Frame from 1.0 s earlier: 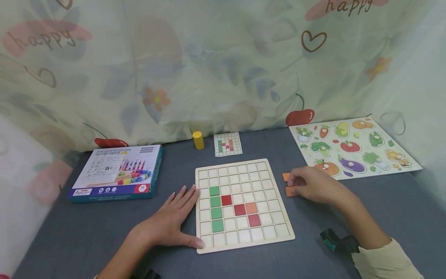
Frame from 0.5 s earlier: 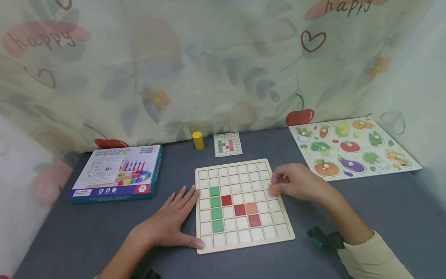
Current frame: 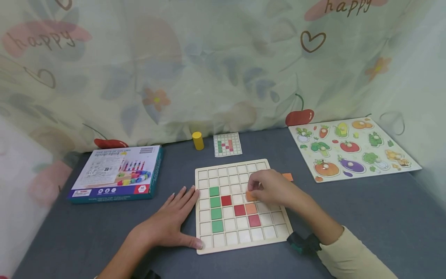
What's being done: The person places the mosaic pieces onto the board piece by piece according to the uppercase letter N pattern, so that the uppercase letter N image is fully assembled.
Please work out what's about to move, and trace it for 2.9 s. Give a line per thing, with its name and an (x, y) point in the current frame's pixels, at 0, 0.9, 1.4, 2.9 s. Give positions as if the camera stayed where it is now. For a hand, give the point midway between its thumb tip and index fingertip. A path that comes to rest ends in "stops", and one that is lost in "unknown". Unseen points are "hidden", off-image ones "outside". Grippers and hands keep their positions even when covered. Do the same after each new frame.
orange square mosaic tile: (288, 177) (288, 177) (289, 177) (269, 177)
right hand: (252, 191) (272, 180) (285, 179) (268, 174)

